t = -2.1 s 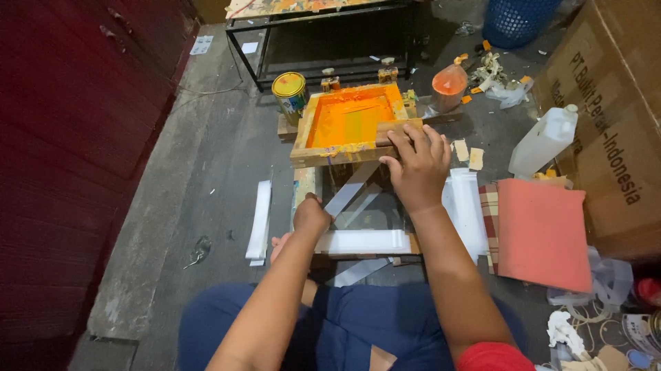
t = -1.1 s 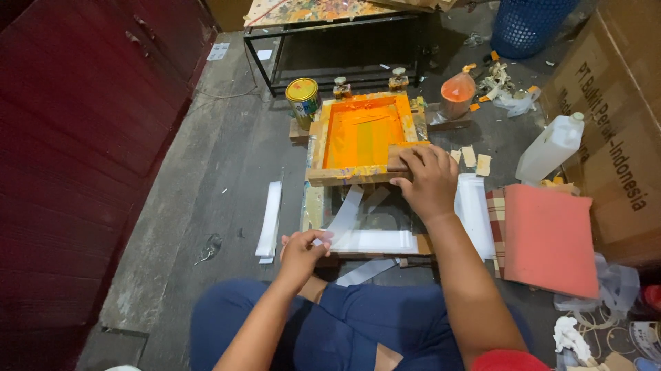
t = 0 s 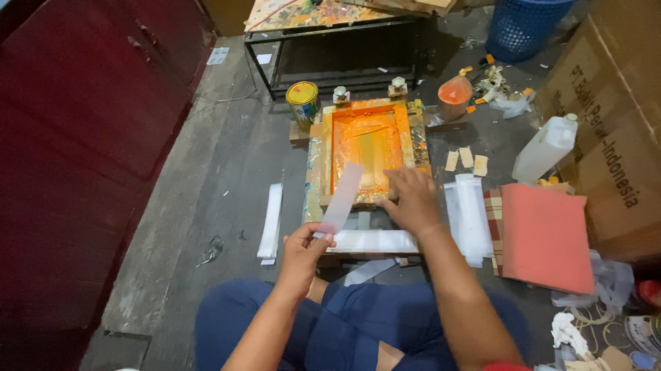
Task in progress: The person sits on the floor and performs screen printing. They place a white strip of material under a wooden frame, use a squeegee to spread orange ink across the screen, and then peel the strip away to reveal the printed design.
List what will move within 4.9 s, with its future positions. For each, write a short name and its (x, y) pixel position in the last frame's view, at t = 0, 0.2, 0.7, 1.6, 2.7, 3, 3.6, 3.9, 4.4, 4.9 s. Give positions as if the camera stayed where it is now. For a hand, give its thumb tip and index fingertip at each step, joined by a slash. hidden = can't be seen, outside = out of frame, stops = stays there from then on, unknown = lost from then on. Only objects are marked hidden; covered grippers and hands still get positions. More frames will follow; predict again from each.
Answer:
translucent white strip: (341, 201) (340, 201) (345, 205) (364, 209) (374, 216) (372, 216) (377, 225) (374, 229) (375, 228) (369, 220)
left hand: (331, 237)/(331, 224) (334, 235)/(333, 223) (344, 240)/(339, 230) (349, 251)/(344, 247) (354, 255)/(346, 256) (358, 260)/(349, 258) (364, 264)/(365, 256) (358, 269)/(360, 258) (360, 270)/(363, 254) (360, 265)/(359, 244)
right hand: (380, 202)/(385, 173) (361, 210)/(353, 209) (350, 219)/(348, 217) (378, 194)/(377, 193) (388, 184)/(387, 174) (390, 187)/(385, 179) (393, 186)/(385, 184) (392, 186)/(386, 179) (394, 185)/(390, 177) (383, 191)/(380, 185)

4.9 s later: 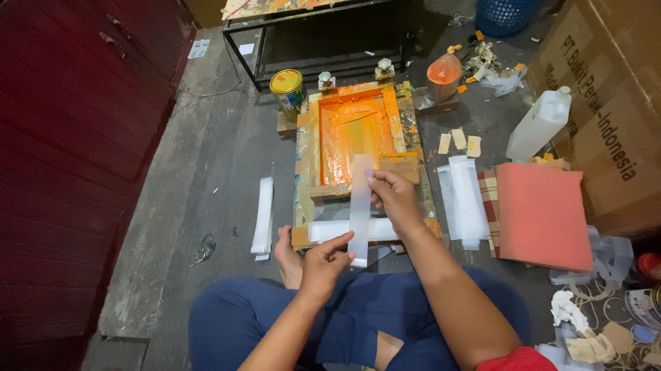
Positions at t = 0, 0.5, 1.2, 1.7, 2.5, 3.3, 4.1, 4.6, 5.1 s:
translucent white strip: (359, 210) (335, 196) (334, 212) (343, 208) (357, 211) (353, 223) (298, 236) (248, 215) (249, 210)
left hand: (352, 256)/(351, 235) (338, 242)/(330, 221) (334, 242)/(325, 222) (341, 248)/(335, 227) (346, 255)/(347, 234) (332, 270)/(337, 243) (273, 275)/(273, 255) (242, 247)/(246, 233) (249, 241)/(253, 232)
right hand: (371, 179)/(369, 173) (352, 208)/(345, 200) (348, 227)/(345, 226) (352, 209)/(349, 207) (369, 183)/(369, 180) (373, 180)/(374, 176) (325, 201)/(329, 197) (245, 189)/(251, 184) (242, 183)/(246, 179)

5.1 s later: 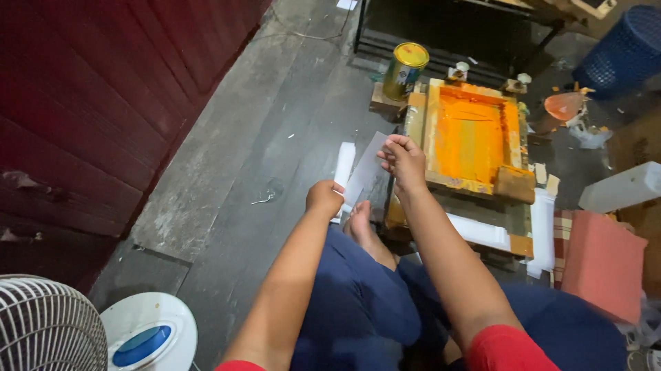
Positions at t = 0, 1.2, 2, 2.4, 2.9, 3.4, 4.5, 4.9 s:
translucent white strip: (364, 171) (342, 177) (343, 170) (342, 166) (343, 155) (343, 154) (354, 179) (354, 179)
left hand: (338, 201)/(343, 193) (329, 194)/(330, 194) (340, 199)/(330, 188) (341, 200)/(331, 189) (339, 202)/(331, 192) (337, 200)/(329, 194) (389, 200)/(373, 173) (433, 234)/(428, 194)
right hand: (387, 142)/(389, 139) (344, 158)/(355, 149) (333, 166)/(355, 146) (331, 166)/(352, 146) (331, 159)/(355, 141) (336, 158)/(354, 142) (407, 192)/(423, 167) (494, 211)/(519, 187)

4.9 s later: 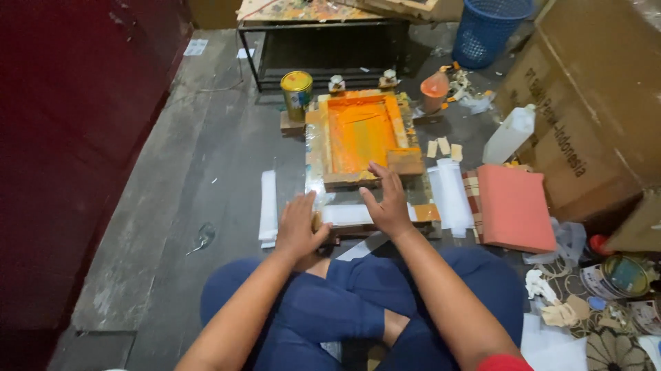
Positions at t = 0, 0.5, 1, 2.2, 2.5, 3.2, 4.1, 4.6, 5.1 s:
translucent white strip: hidden (368, 210) (368, 210) (364, 212) (362, 213) (361, 193) (370, 182) stops
left hand: (330, 225)/(315, 193) (337, 227)/(328, 195) (340, 223)/(336, 198) (335, 222)/(334, 213) (330, 221)/(334, 214) (320, 207)/(327, 200) (338, 207)/(340, 200) (337, 207)/(338, 198) (333, 207)/(334, 199)
right hand: (362, 189)/(370, 163) (427, 170)/(448, 145) (404, 189)/(399, 178) (397, 216)/(393, 207) (396, 212)/(393, 211) (394, 185)/(391, 179) (372, 191)/(374, 180) (361, 199)/(361, 192) (373, 187)/(372, 185)

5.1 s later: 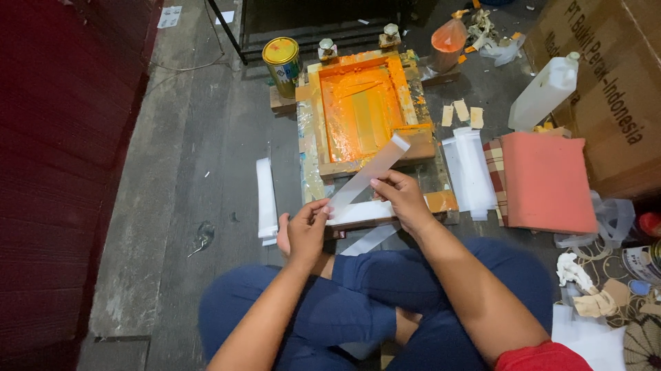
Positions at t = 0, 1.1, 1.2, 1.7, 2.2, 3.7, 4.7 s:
translucent white strip: (367, 176) (340, 223) (340, 223) (340, 221) (344, 219) (361, 204) (364, 206)
left hand: (327, 209)/(329, 200) (305, 200)/(290, 188) (306, 198)/(293, 187) (317, 203)/(308, 191) (330, 210)/(323, 197) (349, 228)/(348, 212) (346, 226)/(347, 213)
right hand: (373, 183)/(371, 180) (353, 232)/(344, 212) (353, 232)/(347, 220) (353, 230)/(347, 224) (355, 223)/(349, 217) (375, 187)/(377, 183) (391, 173)/(395, 167)

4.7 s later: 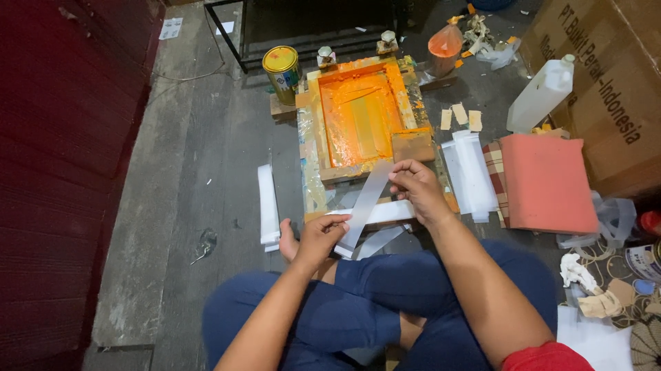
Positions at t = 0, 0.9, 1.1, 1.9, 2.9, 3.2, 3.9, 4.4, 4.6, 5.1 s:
wooden screen printing frame with orange ink: (362, 118) (360, 120) (360, 117) (357, 93) (358, 76) (358, 76) (359, 77) (361, 85) (362, 100) (360, 116)
wooden squeegee: (412, 145) (404, 147) (401, 146) (409, 105) (411, 71) (410, 72) (410, 75) (410, 91) (407, 119) (403, 145)
translucent white strip: (364, 208) (339, 202) (338, 195) (352, 172) (378, 129) (376, 131) (374, 134) (376, 144) (376, 144) hidden
left hand: (347, 229)/(348, 216) (331, 221)/(335, 214) (332, 217)/(336, 210) (334, 212)/(339, 208) (373, 171)/(369, 158) (367, 173)/(366, 159) (365, 172)/(363, 161) (364, 174)/(362, 159) (344, 190)/(338, 171) (315, 193)/(307, 184)
right hand: (390, 175)/(393, 170) (400, 182)/(398, 142) (404, 171)/(401, 141) (409, 135)/(404, 105) (405, 100)/(411, 73) (405, 100)/(412, 73) (405, 106)/(412, 75) (411, 121)/(410, 84) (410, 148)/(395, 104) (405, 172)/(384, 128)

